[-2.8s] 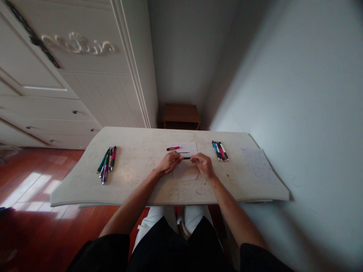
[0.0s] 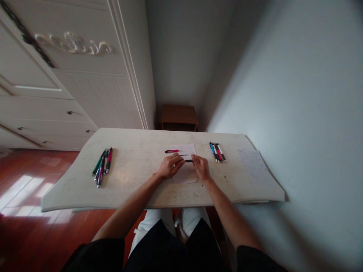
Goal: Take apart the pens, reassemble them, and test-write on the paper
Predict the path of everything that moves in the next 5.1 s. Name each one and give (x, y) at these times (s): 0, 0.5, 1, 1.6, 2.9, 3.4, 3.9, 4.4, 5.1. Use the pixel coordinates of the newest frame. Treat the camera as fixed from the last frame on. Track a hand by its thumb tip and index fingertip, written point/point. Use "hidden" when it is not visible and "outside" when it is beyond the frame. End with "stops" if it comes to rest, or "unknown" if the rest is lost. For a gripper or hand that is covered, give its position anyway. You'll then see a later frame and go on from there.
black pen grip section: (189, 161) (188, 162) (189, 160) (187, 161) (186, 156) (185, 156) (184, 156) (181, 158) (179, 157)
left hand: (184, 162)/(184, 163) (184, 159)/(180, 168) (187, 164)/(185, 158) (184, 159)/(181, 165) (181, 157)/(181, 157) (181, 157)/(180, 157) (178, 154)/(179, 155) (179, 158)/(180, 158) (177, 160)/(180, 154)
right hand: (193, 155)/(195, 165) (192, 156)/(195, 166) (194, 154)/(196, 165) (192, 155)/(194, 165) (196, 154)/(191, 155) (193, 156)/(190, 157) (193, 155)/(191, 154) stops

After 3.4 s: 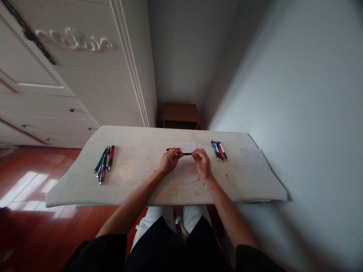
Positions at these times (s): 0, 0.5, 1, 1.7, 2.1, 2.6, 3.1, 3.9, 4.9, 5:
black pen grip section: (187, 153) (186, 154) (183, 156) (181, 155) (185, 160) stops
left hand: (182, 155)/(181, 155) (180, 152)/(181, 153) (181, 156)/(182, 156) (178, 158)/(182, 152) (177, 153)/(180, 150) (175, 150)/(177, 150) (172, 149)/(174, 148) stops
right hand: (194, 154)/(192, 155) (195, 154)/(193, 152) (198, 154)/(192, 151) (197, 155)/(192, 150) (201, 154)/(197, 149) (208, 150)/(207, 149) unknown

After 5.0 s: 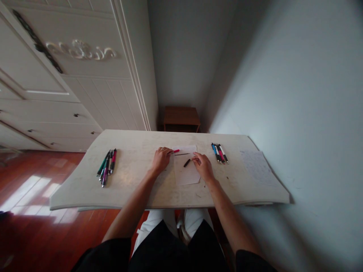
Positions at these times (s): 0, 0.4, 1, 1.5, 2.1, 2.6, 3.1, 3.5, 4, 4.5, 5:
pink pen barrel: (174, 151) (171, 152) (165, 155) stops
thin ink refill: (182, 154) (182, 154) (182, 154) (182, 154) (173, 155) (174, 156) (176, 159) (191, 165) (185, 170) (181, 169) (180, 170)
left hand: (170, 153)/(174, 151) (167, 152)/(171, 151) (175, 161)/(175, 157) (176, 164)/(176, 165) (168, 154)/(168, 154) (167, 155)/(169, 155) (168, 157)/(169, 156) (175, 163)/(175, 160) (175, 164)/(174, 162) stops
right hand: (194, 160)/(192, 153) (196, 160)/(192, 153) (196, 160)/(192, 155) (196, 160)/(192, 155) (179, 156)/(178, 156) (176, 155)/(177, 157) (181, 153)/(181, 154) (194, 157)/(190, 157) (190, 162)/(186, 162) (186, 162)/(183, 161) (186, 162)/(183, 162)

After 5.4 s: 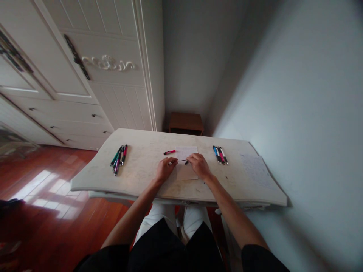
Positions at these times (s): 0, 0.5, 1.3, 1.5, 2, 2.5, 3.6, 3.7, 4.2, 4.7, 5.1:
pink pen barrel: (170, 152) (170, 152) (170, 152) (170, 152) (170, 152) (170, 152) (171, 151) (173, 147) (175, 144) (176, 145) (179, 147)
thin ink refill: (183, 160) (183, 160) (183, 161) (182, 161) (183, 161) (186, 160) (195, 151) (197, 148) (195, 139) (191, 143) (189, 146)
left hand: (176, 163)/(178, 160) (176, 162)/(178, 160) (177, 163)/(179, 161) (176, 163)/(178, 161) (177, 162)/(178, 162) (179, 162)/(179, 161) (172, 151)/(172, 151) (174, 147)/(173, 148) (176, 145)/(175, 144) (176, 146)/(177, 145) (178, 149)/(179, 147)
right hand: (188, 160)/(184, 160) (189, 160)/(185, 160) (188, 160)/(184, 161) (187, 160)/(183, 160) (190, 161)/(191, 153) (193, 161)/(194, 161) (202, 153)/(203, 151) (203, 150)/(204, 148) (201, 141)/(202, 140) (198, 144)/(199, 144) (194, 147)/(195, 146)

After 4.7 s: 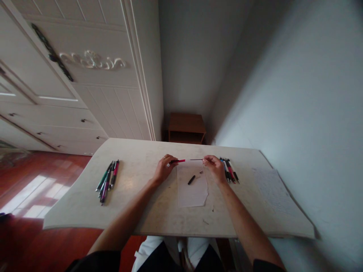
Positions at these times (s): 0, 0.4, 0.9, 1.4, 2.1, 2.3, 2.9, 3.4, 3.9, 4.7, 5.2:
thin ink refill: (196, 159) (193, 164) (193, 163) (193, 163) (193, 163) (194, 163) (193, 164) (193, 166) (193, 164) (192, 167) (191, 167)
right hand: (203, 160)/(204, 158) (199, 164)/(200, 162) (198, 164)/(199, 162) (198, 164)/(200, 162) (199, 164)/(201, 162) (199, 163)/(201, 161) (197, 165)/(198, 163) (196, 167)/(198, 164) (201, 174)/(200, 170) (199, 178)/(197, 180) (206, 172)/(205, 172)

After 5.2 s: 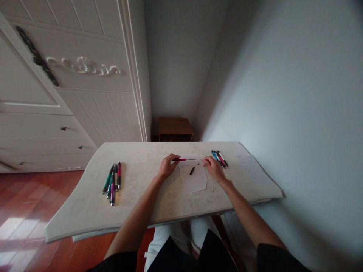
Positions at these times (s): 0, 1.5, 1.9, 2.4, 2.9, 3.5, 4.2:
right hand: (204, 161)/(203, 162) (200, 160)/(197, 159) (199, 160)/(197, 159) (199, 160)/(197, 159) (198, 160)/(197, 159) (195, 162)/(196, 157) (197, 166)/(195, 163)

